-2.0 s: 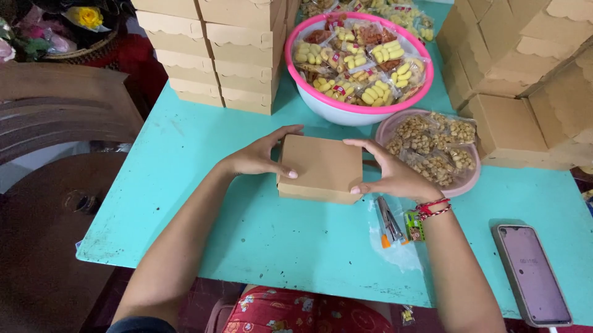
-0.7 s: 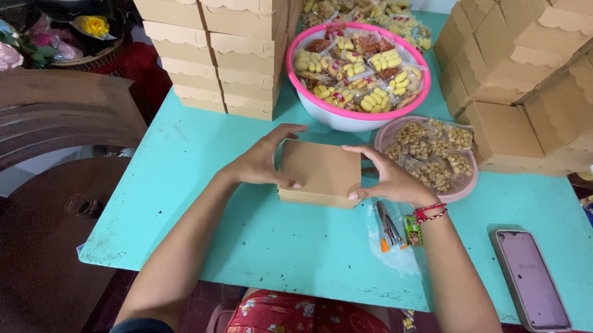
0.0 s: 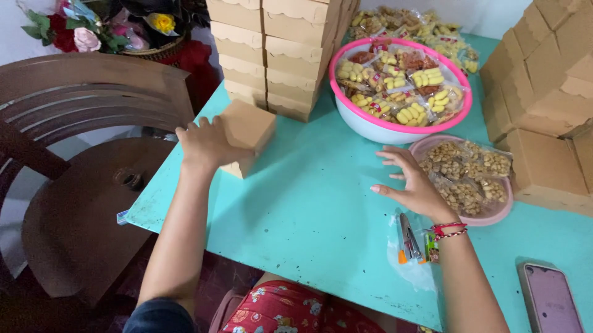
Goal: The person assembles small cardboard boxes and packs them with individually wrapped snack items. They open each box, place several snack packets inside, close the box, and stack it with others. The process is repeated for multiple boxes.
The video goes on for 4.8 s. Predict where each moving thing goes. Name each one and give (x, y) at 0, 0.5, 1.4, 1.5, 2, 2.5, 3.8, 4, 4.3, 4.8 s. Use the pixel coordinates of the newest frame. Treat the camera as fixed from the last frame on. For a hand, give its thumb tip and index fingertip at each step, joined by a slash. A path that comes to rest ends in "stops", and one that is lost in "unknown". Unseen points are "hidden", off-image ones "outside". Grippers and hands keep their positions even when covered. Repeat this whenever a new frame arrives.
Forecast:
closed brown cardboard box: (243, 135) (234, 119) (236, 116) (237, 116) (242, 114) stops
brown cardboard box with scalloped lid: (549, 169) (549, 169) (549, 169) (549, 169) (549, 169) (558, 165) (584, 148) outside (510, 157) (432, 171)
left hand: (257, 156)/(216, 122) (255, 135)/(209, 110) (255, 129)/(210, 106) (257, 127)/(211, 105) (291, 135)/(273, 113) (364, 200)/(371, 174) (362, 203)/(371, 179) (362, 202)/(371, 179) (366, 207)/(371, 146) (363, 214)/(373, 147)
right hand: (371, 188)/(375, 152) (369, 190)/(371, 159) (370, 192)/(371, 163) (370, 192)/(371, 164) (407, 164)/(397, 155) (536, 175)/(573, 168) outside outside outside (558, 152)/(536, 147)

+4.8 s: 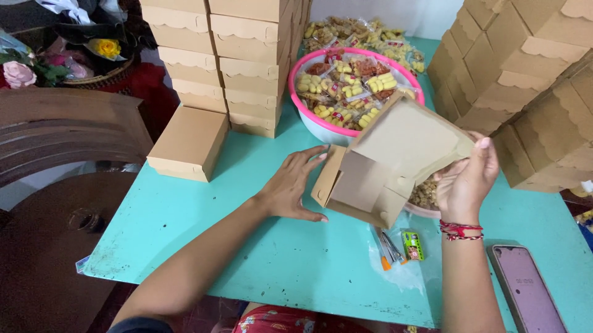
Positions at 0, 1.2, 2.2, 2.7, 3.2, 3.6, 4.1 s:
brown cardboard box with scalloped lid: (385, 171) (353, 192) (345, 200) (343, 197) (329, 213) (329, 213) (325, 205)
left hand: (328, 222)/(327, 156) (323, 205)/(328, 165) (295, 246)/(329, 165) (291, 248)/(331, 170) (290, 240)/(322, 172) (309, 170)/(278, 176) (300, 197)/(292, 169)
right hand: (486, 140)/(469, 138) (392, 154)/(382, 152) (389, 158)/(387, 158) (389, 153)/(383, 150) (385, 156)/(379, 149) (379, 164)/(375, 159) (370, 167)/(364, 160)

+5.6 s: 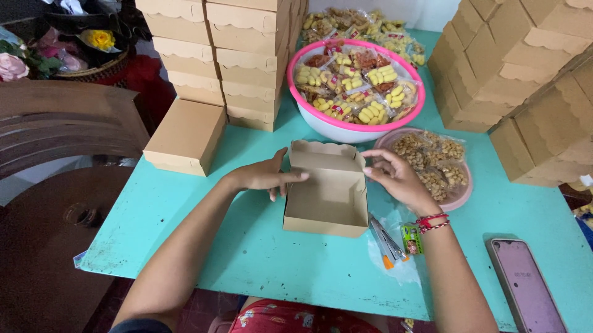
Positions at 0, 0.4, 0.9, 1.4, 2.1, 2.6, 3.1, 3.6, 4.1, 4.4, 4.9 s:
yellow snack packet with red label: (372, 111) (372, 111) (382, 113) (382, 105) (351, 172) (338, 183) (335, 181) (334, 180) (333, 180) (332, 177) (334, 174)
left hand: (310, 178)/(285, 153) (293, 145)/(290, 137) (301, 161)/(296, 133) (302, 160)/(295, 133) (323, 184)/(316, 154) (326, 186)/(322, 183) (328, 187)/(319, 185) (325, 184)/(318, 183) (326, 188)/(320, 179) (325, 185)/(318, 184) (328, 190)/(319, 179)
right hand: (364, 170)/(363, 153) (389, 147)/(391, 139) (369, 115)/(390, 99) (397, 106)/(391, 99) (362, 170)/(369, 144) (348, 186)/(356, 167) (344, 189)/(347, 171) (342, 187)/(346, 180) (342, 188)/(346, 183) (336, 190)/(342, 188) (341, 187)/(344, 190)

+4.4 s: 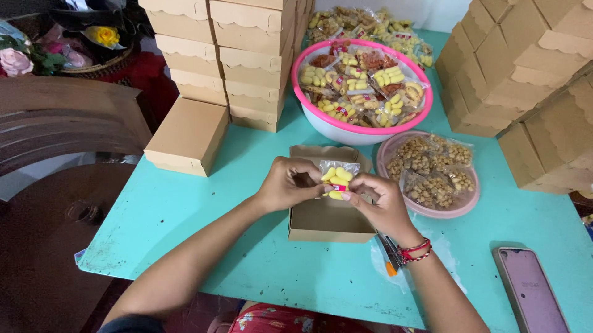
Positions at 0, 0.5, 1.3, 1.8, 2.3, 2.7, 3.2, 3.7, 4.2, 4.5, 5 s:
yellow snack packet with red label: (337, 180) (339, 177) (339, 174) (341, 174) (340, 179) (339, 182) (333, 185) (336, 184) (334, 191) stops
right hand: (341, 193)/(347, 191) (346, 191)/(349, 194) (340, 195)/(345, 204) (340, 196)/(345, 207) (342, 195)/(349, 195) (343, 195)/(350, 197) (346, 192)/(347, 191) (347, 188)/(349, 197) (347, 190)/(350, 200) (343, 191)/(350, 204) (344, 191)/(350, 208)

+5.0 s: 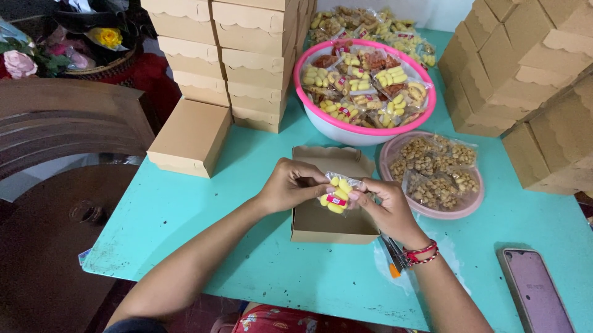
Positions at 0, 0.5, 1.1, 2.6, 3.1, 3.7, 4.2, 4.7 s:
yellow snack packet with red label: (337, 194) (337, 196) (334, 188) (319, 213) (313, 213) stops
left hand: (335, 188)/(332, 186) (335, 189)/(330, 188) (332, 182)/(329, 180) (285, 149)/(292, 134) (298, 152)/(302, 137) (304, 154)/(306, 144) (302, 155)/(308, 148) (303, 156)/(309, 149)
right hand: (348, 191)/(353, 208) (348, 192)/(357, 208) (340, 209)/(359, 169) (335, 229)/(320, 193) (328, 231)/(328, 204) (326, 228)/(322, 197) (339, 225)/(332, 200) (336, 226)/(330, 203)

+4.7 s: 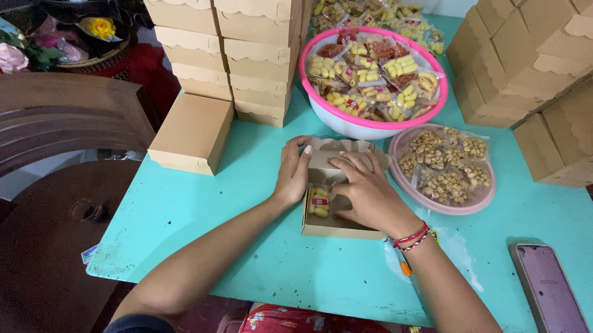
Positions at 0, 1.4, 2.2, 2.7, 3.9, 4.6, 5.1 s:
orange-red snack packet: (385, 49) (385, 49) (383, 55) (389, 40) (341, 177) stops
left hand: (306, 147)/(312, 138) (308, 151)/(309, 140) (310, 152)/(313, 143) (305, 153)/(309, 140) (338, 186)/(329, 179) (338, 183)/(337, 177) (337, 188)/(328, 180)
right hand: (340, 217)/(334, 194) (352, 122)/(350, 108) (372, 60)/(372, 48) (381, 42)/(378, 33) (342, 188)/(345, 176) (343, 190)/(345, 173) (342, 192)/(348, 186)

